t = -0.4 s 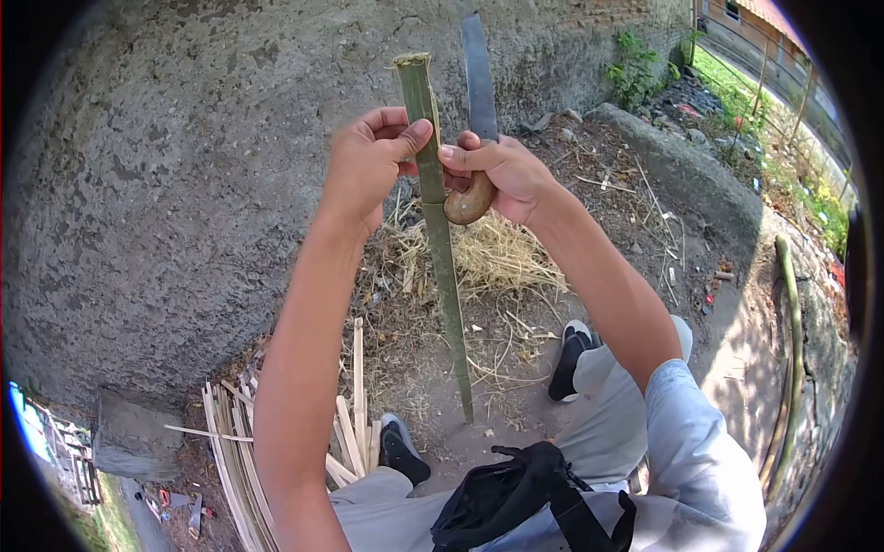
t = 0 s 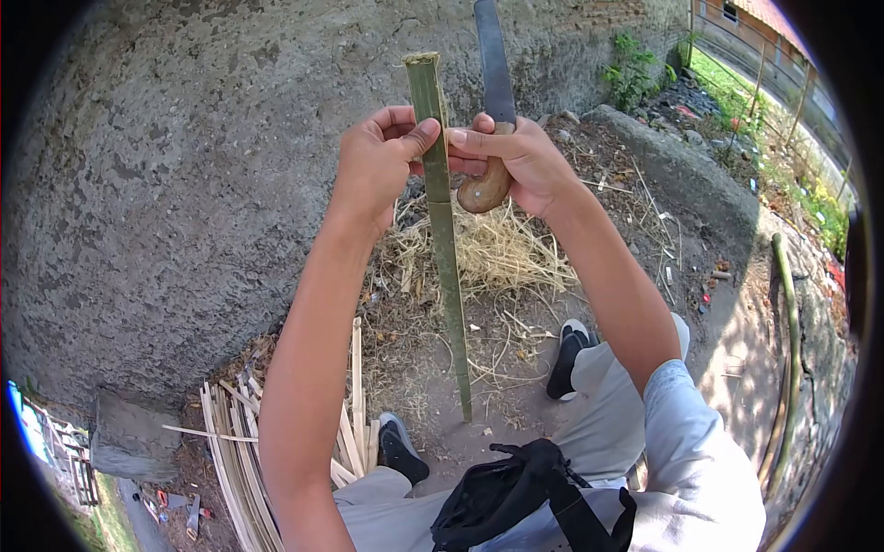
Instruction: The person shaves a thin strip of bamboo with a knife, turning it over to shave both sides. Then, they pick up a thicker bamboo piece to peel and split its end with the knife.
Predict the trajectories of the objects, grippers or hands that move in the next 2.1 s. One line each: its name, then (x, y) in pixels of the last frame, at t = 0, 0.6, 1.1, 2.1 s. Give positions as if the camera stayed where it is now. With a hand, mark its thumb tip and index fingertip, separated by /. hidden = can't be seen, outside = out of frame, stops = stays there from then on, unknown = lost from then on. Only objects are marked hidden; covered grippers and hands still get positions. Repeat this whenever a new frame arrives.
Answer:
green bamboo strip: (443, 237) (452, 240) (433, 241) (335, 290)
knife with curved wooden handle: (499, 103) (517, 88) (507, 114) (477, 238)
left hand: (436, 122)/(430, 122) (453, 123)/(442, 122) (421, 119)/(411, 122) (259, 156)/(270, 159)
right hand: (458, 136)/(488, 133) (468, 117)/(500, 119) (479, 137)/(480, 141) (477, 285)/(498, 289)

